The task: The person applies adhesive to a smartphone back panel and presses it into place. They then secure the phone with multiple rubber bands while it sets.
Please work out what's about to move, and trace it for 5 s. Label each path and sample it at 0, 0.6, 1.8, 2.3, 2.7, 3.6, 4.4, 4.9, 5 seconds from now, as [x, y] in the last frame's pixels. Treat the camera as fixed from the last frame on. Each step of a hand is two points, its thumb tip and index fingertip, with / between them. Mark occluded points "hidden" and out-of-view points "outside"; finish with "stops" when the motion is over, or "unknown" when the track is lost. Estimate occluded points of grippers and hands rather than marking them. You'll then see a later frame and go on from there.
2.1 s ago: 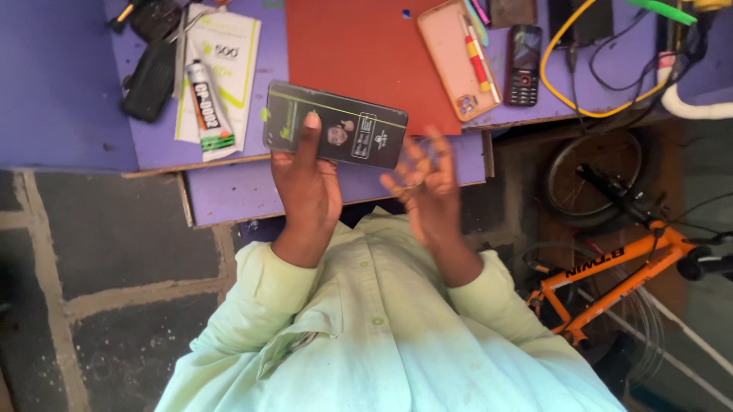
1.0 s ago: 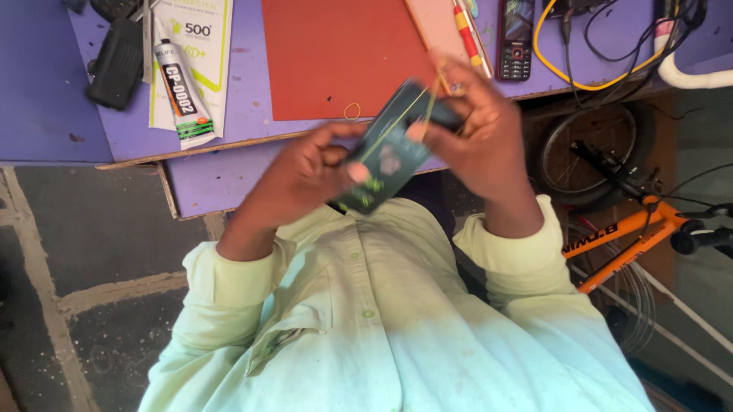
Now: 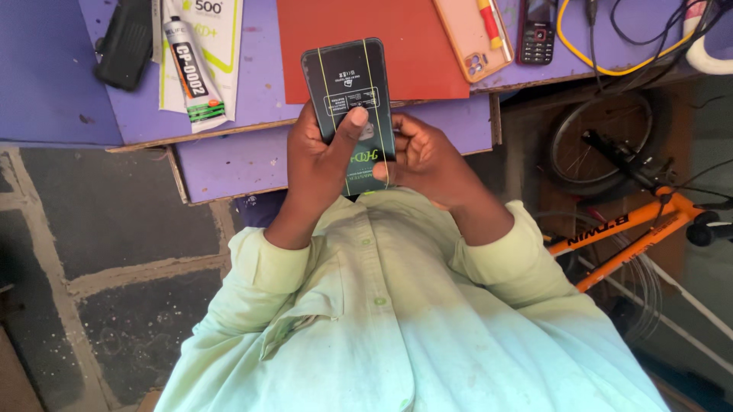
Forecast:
smartphone with printed screen protector: [352, 114] [337, 126] [367, 145] [365, 163] [373, 187] [376, 174] [374, 141] [368, 183] [365, 182]
yellow rubber band: [376, 112] [354, 113] [380, 138] [376, 159] [384, 191] hidden [389, 147] [382, 174] [381, 180]
green rubber band: hidden hidden [432, 93] [401, 122] [404, 197] [402, 164] [402, 105] [402, 168] [401, 169]
left hand: [358, 114]/[357, 102] [341, 115]/[343, 100] [365, 132]/[379, 120] [361, 148]/[373, 146] [370, 181]/[383, 173] [377, 186]/[373, 177] [381, 137]/[387, 131] [381, 195]/[378, 181] [375, 194]/[370, 183]
right hand: [378, 171]/[371, 126] [370, 161]/[375, 130] [457, 102]/[458, 92] [403, 138]/[410, 130] [425, 206]/[397, 180] [415, 200]/[412, 171] [515, 132]/[454, 83] [406, 209]/[374, 160] [410, 212]/[384, 166]

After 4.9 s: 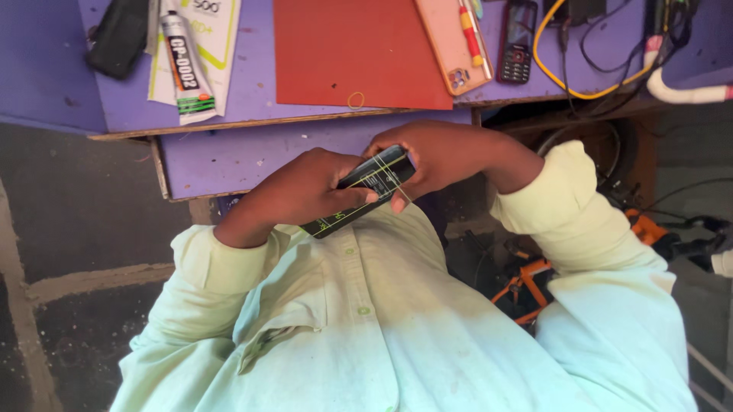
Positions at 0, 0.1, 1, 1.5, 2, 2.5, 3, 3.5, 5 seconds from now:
smartphone with printed screen protector: [360, 190] [356, 189] [347, 219] [331, 207] [333, 168] [356, 195] [351, 170] [354, 128] [373, 167]
yellow rubber band: [374, 182] [372, 187] [360, 229] hidden hidden hidden hidden [369, 134] hidden
green rubber band: [392, 177] [392, 178] [366, 191] [336, 180] [333, 127] [384, 175] [367, 133] [362, 86] [398, 138]
yellow rubber band: [356, 100] [356, 100] [356, 100] [363, 110] [368, 155] [426, 153] [382, 176] [378, 142] [377, 164]
left hand: [371, 202]/[369, 188] [366, 200]/[361, 190] [354, 219]/[368, 203] [335, 234]/[340, 215] [331, 188]/[344, 162] [347, 219]/[354, 204] [347, 192]/[354, 175] [352, 149]/[356, 126] [366, 191]/[377, 153]
right hand: [395, 216]/[366, 168] [399, 218]/[374, 174] [375, 139]/[376, 128] [368, 117]/[373, 109] [374, 145]/[366, 148] [509, 147]/[452, 67] [406, 194]/[401, 175] [485, 200]/[466, 181] [397, 183]/[384, 130]

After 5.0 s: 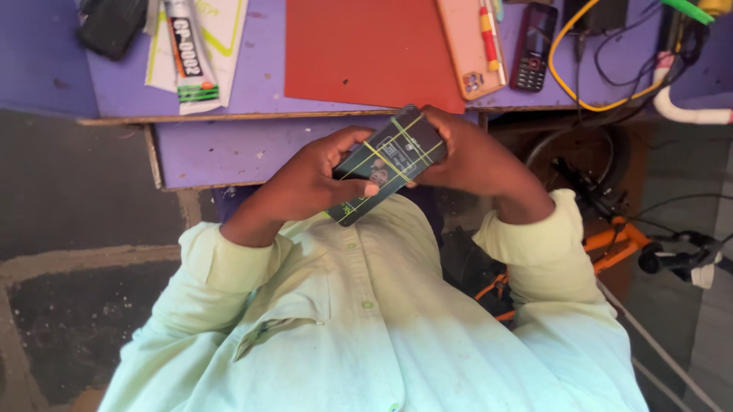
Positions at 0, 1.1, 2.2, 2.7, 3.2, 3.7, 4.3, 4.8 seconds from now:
smartphone with printed screen protector: [384, 166] [382, 162] [334, 132] [277, 112] [313, 107] [335, 135] [342, 153] [340, 149]
yellow rubber band: hidden [397, 171] [353, 132] [291, 103] hidden hidden hidden hidden
green rubber band: [412, 140] [403, 125] [332, 85] [245, 60] [294, 44] [334, 75] [348, 98] [345, 97]
yellow rubber band: [388, 164] [387, 153] [334, 125] [269, 103] [305, 92] [332, 121] [338, 140] [338, 141]
left hand: [376, 191]/[389, 153] [385, 187]/[372, 101] [347, 153]/[310, 90] [274, 115]/[270, 92] [309, 104]/[309, 75] [331, 133]/[340, 108] [342, 154]/[353, 128] [339, 152]/[350, 127]
right hand: [406, 183]/[396, 128] [431, 142]/[440, 123] [388, 107]/[393, 85] outside [337, 55]/[315, 29] [365, 100]/[359, 89] [367, 119]/[353, 91] [379, 127]/[365, 99]

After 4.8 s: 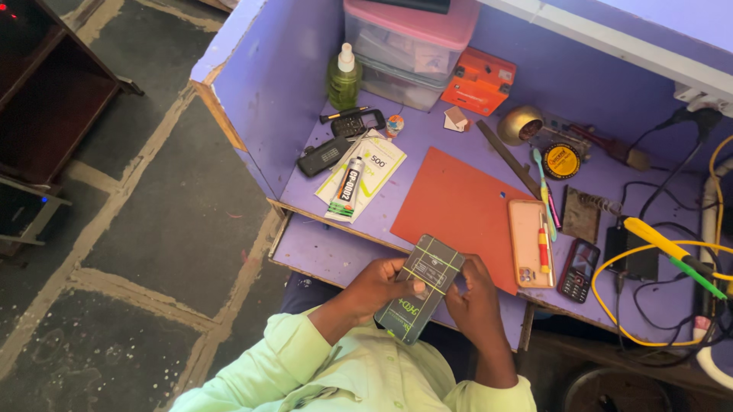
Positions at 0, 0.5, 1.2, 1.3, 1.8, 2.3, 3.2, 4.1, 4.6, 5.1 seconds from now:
smartphone with printed screen protector: [419, 288] [427, 304] [419, 307] [419, 302] [434, 297] [436, 239] [451, 259] [485, 258] [481, 246] [485, 238]
yellow rubber band: hidden hidden hidden hidden hidden hidden [463, 251] hidden hidden [477, 227]
green rubber band: [436, 256] [449, 279] [443, 280] [441, 274] [461, 268] [429, 204] [434, 235] [439, 253] [442, 264] [457, 268]
yellow rubber band: [424, 280] [432, 297] [423, 302] [422, 297] [439, 290] [434, 231] [451, 252] [458, 257] [462, 260] [476, 257]
green rubber band: hidden hidden hidden hidden hidden [490, 291] [479, 286] [499, 263] [509, 274] [536, 268]
left hand: [421, 288]/[431, 276] [428, 303]/[439, 288] [416, 301]/[432, 294] [415, 296]/[432, 288] [434, 291]/[451, 276] [437, 238]/[432, 217] [453, 260]/[444, 244] [475, 275]/[472, 258] [482, 252]/[485, 245] [492, 241]/[491, 236]
right hand: [450, 284]/[447, 262] [444, 289]/[448, 269] [456, 289]/[454, 278] [463, 287]/[461, 279] [486, 331]/[465, 312] [503, 291]/[501, 282] [462, 284]/[473, 270] [485, 271]/[493, 254] [548, 325]/[535, 331] [585, 314]/[573, 274]

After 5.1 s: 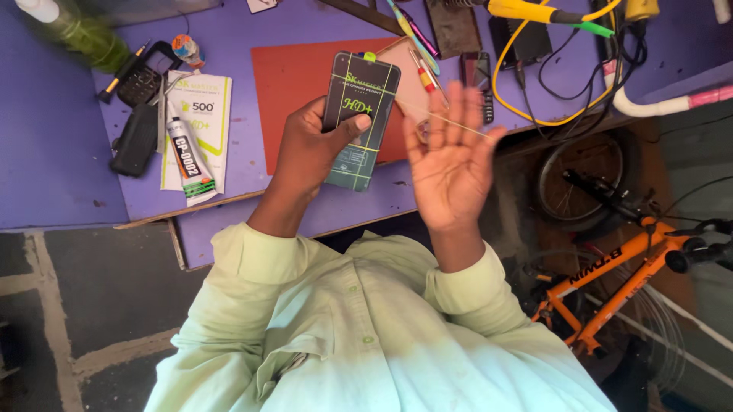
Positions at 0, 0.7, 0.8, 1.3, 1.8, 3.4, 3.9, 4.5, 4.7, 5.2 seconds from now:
smartphone with printed screen protector: [357, 120] [349, 165] [350, 166] [350, 169] [349, 170] [272, 214] [259, 204] [324, 209] [302, 195] [343, 230]
yellow rubber band: [341, 112] hidden hidden hidden [336, 163] hidden hidden hidden hidden hidden
green rubber band: [348, 173] [315, 204] [315, 207] [321, 217] [330, 219] [275, 260] [301, 258] [331, 257] [311, 246] hidden
yellow rubber band: [361, 148] [339, 191] [340, 193] [344, 197] [347, 196] [281, 234] [305, 233] [332, 232] [313, 221] hidden
green rubber band: [433, 114] [382, 150] [380, 148] [374, 143] [365, 140] [270, 173] [243, 172] [314, 171] [293, 158] [361, 203]
yellow-green rubber band: hidden hidden hidden hidden hidden hidden hidden hidden [359, 176] [374, 226]
left hand: [365, 120]/[365, 111] [359, 177]/[353, 160] [356, 178]/[355, 160] [356, 179]/[363, 163] [360, 174]/[364, 162] [280, 211]/[280, 192] [261, 203]/[263, 179] [321, 205]/[327, 187] [303, 199]/[310, 177] [355, 244]/[355, 206]
right hand: [500, 137]/[474, 94] [395, 188]/[365, 136] [395, 178]/[383, 141] [387, 154]/[393, 132] [397, 154]/[401, 129] unknown

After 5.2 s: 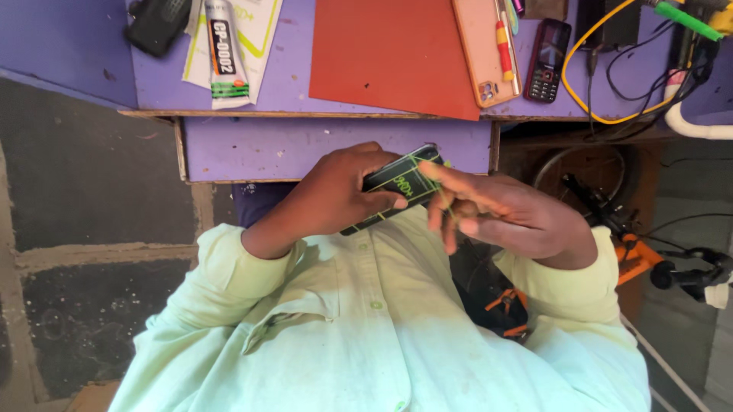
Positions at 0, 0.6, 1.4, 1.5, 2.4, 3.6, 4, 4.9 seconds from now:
smartphone with printed screen protector: [392, 189] [385, 183] [394, 205] [394, 206] [394, 146] [380, 214] [376, 209] [380, 186]
yellow rubber band: hidden hidden hidden hidden [381, 129] hidden hidden [370, 173]
green rubber band: hidden hidden hidden hidden [372, 196] hidden hidden [361, 231]
yellow rubber band: hidden hidden hidden hidden [389, 172] hidden hidden [374, 210]
green rubber band: [419, 166] [411, 164] [417, 190] [416, 187] [409, 112] hidden hidden [397, 156]
yellow-green rubber band: [439, 195] [368, 190] [379, 218] [381, 219] [461, 161] [388, 203] [377, 209] [379, 184]
left hand: [401, 206]/[411, 167] [384, 205]/[376, 190] [399, 221]/[399, 197] [397, 218]/[394, 202] [402, 149]/[400, 135] [396, 220]/[392, 208] [379, 221]/[378, 202] [382, 200]/[379, 185]
right hand: [473, 224]/[434, 164] [404, 223]/[352, 201] [408, 254]/[372, 243] [413, 258]/[379, 250] [539, 184]/[506, 144] [391, 228]/[399, 190] [379, 239]/[392, 145] [394, 186]/[395, 161]

